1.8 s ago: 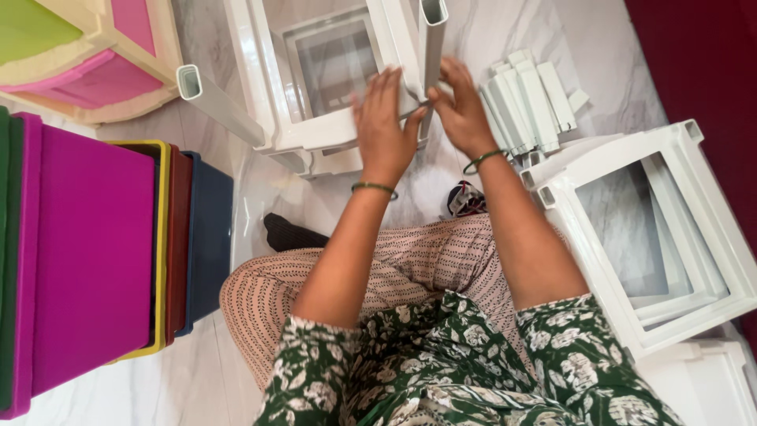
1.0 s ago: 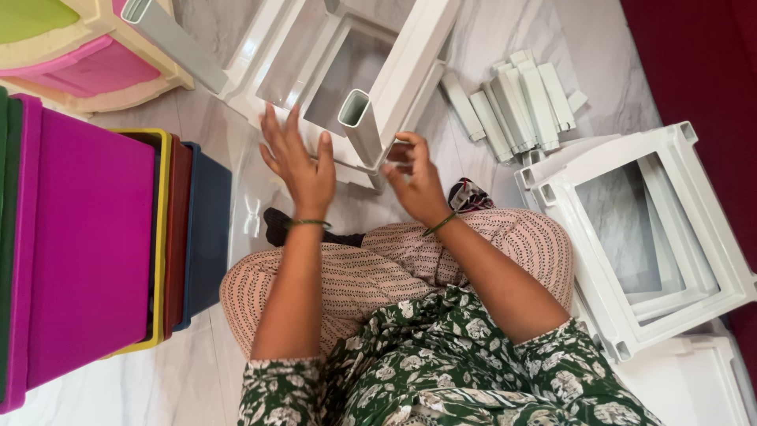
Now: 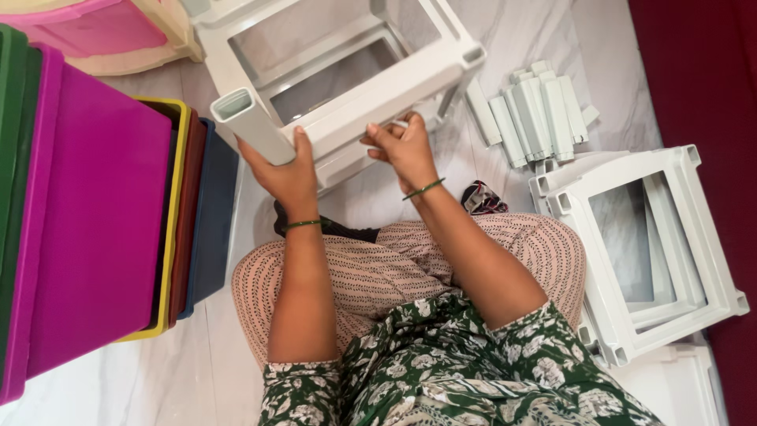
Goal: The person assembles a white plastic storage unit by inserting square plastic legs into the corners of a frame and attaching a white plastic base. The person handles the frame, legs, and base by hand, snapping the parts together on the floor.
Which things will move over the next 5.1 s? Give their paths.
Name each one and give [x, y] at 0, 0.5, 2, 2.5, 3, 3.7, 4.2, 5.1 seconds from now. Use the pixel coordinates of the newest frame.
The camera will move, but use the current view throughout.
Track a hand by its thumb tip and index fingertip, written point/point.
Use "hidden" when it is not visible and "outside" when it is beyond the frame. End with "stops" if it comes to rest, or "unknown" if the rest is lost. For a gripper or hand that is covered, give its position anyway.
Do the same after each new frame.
partly assembled white plastic rack: [331, 73] [357, 83] [340, 77] stops
white square plastic leg: hidden hidden [582, 46] outside outside outside stops
left hand: [299, 133]/[241, 123] [268, 119]/[230, 123] [564, 82]/[557, 57] unknown
right hand: [373, 124]/[390, 118] [359, 170]/[366, 152] [568, 97]/[585, 75] unknown

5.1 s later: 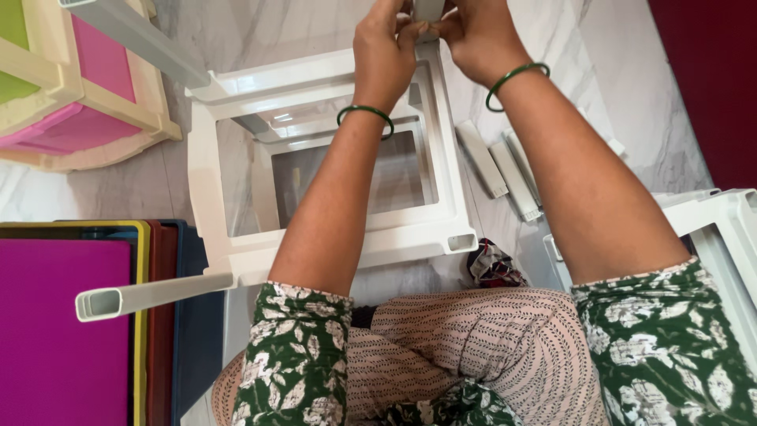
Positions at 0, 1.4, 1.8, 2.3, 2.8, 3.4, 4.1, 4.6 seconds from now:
partly assembled white plastic rack: [313, 168] [313, 168] [313, 168] [313, 168] [313, 168] [313, 168] [313, 168] [353, 170]
white square plastic leg: [427, 14] [480, 58] [480, 58] [480, 58] hidden hidden hidden hidden
white square plastic leg: hidden hidden [604, 171] [659, 142] [534, 182] [532, 195] [525, 215] [504, 208]
left hand: [415, 24]/[410, 4] [641, 203]/[645, 175] [585, 200]/[576, 189] [635, 177]/[615, 150] [515, 200]/[506, 168] [505, 220]/[501, 191] [503, 228]/[494, 208] [464, 243]/[455, 220]
right hand: [437, 24]/[428, 9] [624, 181]/[633, 161] [600, 206]/[620, 188] [631, 177]/[642, 162] [502, 212]/[513, 188] [496, 223]/[501, 187] [492, 233]/[506, 193] [459, 248]/[508, 207]

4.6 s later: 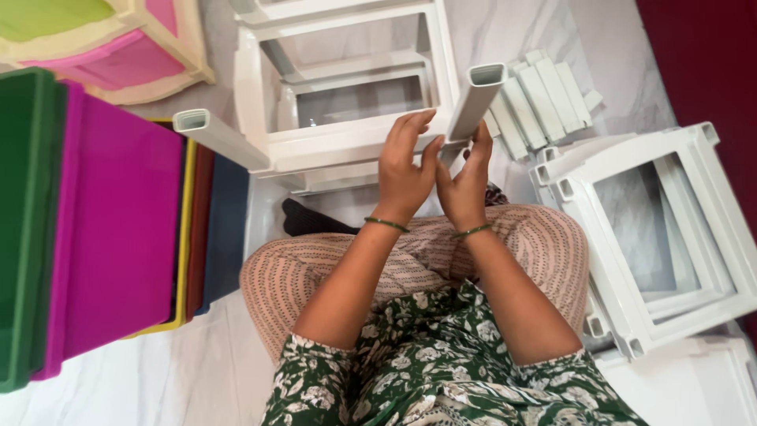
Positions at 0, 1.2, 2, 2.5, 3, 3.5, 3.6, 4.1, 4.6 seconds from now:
white square plastic leg: [473, 104] outside stops
white rectangular plastic frame: [662, 237] [662, 237] [662, 237] [662, 237] [662, 237] [662, 237] [662, 237] [662, 243] [687, 218]
left hand: [439, 136]/[432, 113] [407, 178]/[377, 166] [401, 183]/[380, 127] [410, 169]/[395, 124] [421, 157]/[396, 113] [573, 247]/[571, 214] [607, 272]/[600, 243] [616, 294]/[581, 260] [610, 299]/[623, 256]
right hand: [435, 152]/[478, 114] [419, 125]/[456, 84] [417, 184]/[425, 145] [445, 144]/[457, 109] [448, 133]/[464, 100] [580, 219]/[599, 188] [614, 251]/[636, 224] [595, 318]/[627, 286] [607, 294]/[640, 260]

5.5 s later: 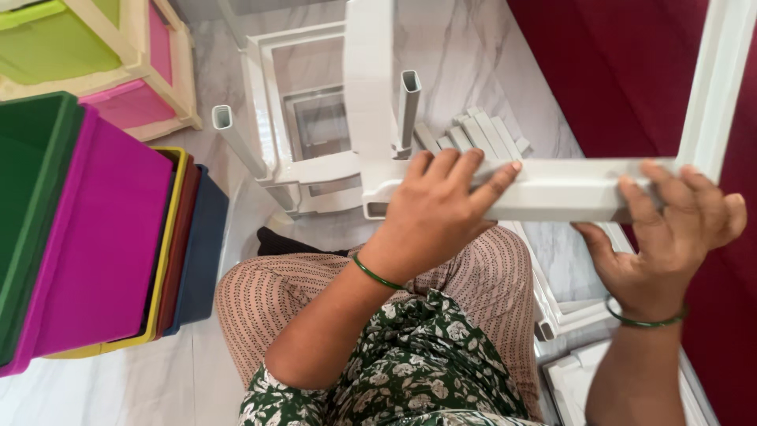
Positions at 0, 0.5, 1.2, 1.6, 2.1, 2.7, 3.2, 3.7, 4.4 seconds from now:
white rectangular plastic frame: [544, 71] [386, 53] [293, 65] [288, 72] [285, 58] [342, 55] [290, 75] [295, 78] [299, 83]
left hand: [493, 222]/[515, 162] [447, 176]/[415, 98] [389, 129]/[335, 75] [171, 116]/[124, 86] [170, 120]/[134, 86] [198, 130]/[177, 102] [187, 133]/[181, 105] [197, 117]/[206, 92] [207, 111]/[158, 101]
right hand: [574, 221]/[619, 180] [448, 184]/[423, 148] [400, 178]/[387, 152] [425, 141]/[399, 115] [424, 58]/[391, 65] [492, 41]/[475, 35] [239, 147]/[190, 107] [243, 134]/[192, 109] [259, 152]/[226, 112]

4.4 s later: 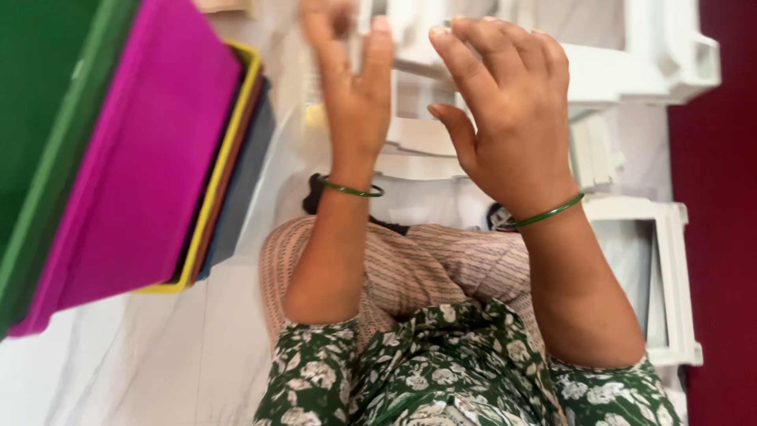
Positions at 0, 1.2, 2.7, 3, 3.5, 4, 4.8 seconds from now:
partly assembled white plastic rack: [432, 124] [432, 124] [432, 124] [432, 124] [492, 55] [512, 43] [485, 101]
white rectangular plastic frame: [562, 35] [502, 27] [483, 27] [502, 11] outside outside outside
left hand: [383, 21]/outside [605, 70]/[643, 37] [625, 69]/[655, 30] [609, 87]/[620, 28] [522, 78]/[505, 27] [565, 142]/[536, 73] [395, 110]/[396, 63]
right hand: [443, 104]/[448, 41] [653, 81]/[619, 46] [624, 64]/[606, 65] [638, 43]/[616, 37] [615, 88]/[622, 37] [599, 97]/[616, 49] [558, 78]/[596, 36]

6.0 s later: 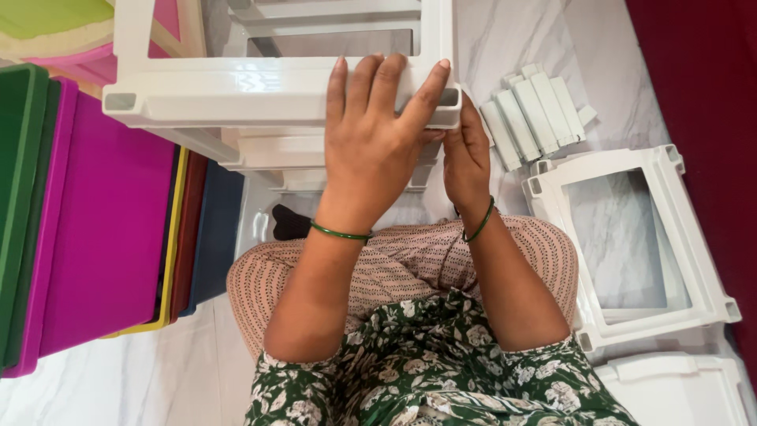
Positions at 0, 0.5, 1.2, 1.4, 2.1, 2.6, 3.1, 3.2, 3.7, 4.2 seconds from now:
partly assembled white plastic rack: [310, 130] [310, 130] [310, 130] [310, 130] [393, 59] [387, 72] stops
white square plastic leg: hidden [419, 127] [419, 135] [422, 141] [379, 158] hidden hidden hidden hidden hidden
white rectangular plastic frame: [284, 35] [282, 71] [286, 82] [289, 78] outside outside outside outside outside outside
left hand: [437, 126]/[444, 61] [412, 96]/[415, 53] [415, 109]/[423, 66] [418, 111]/[426, 59] [390, 104]/[378, 83] outside outside outside outside outside
right hand: [456, 119]/[452, 84] [434, 119]/[427, 87] [432, 117]/[426, 88] [433, 114]/[429, 83] [383, 165]/[405, 105] outside outside outside stops

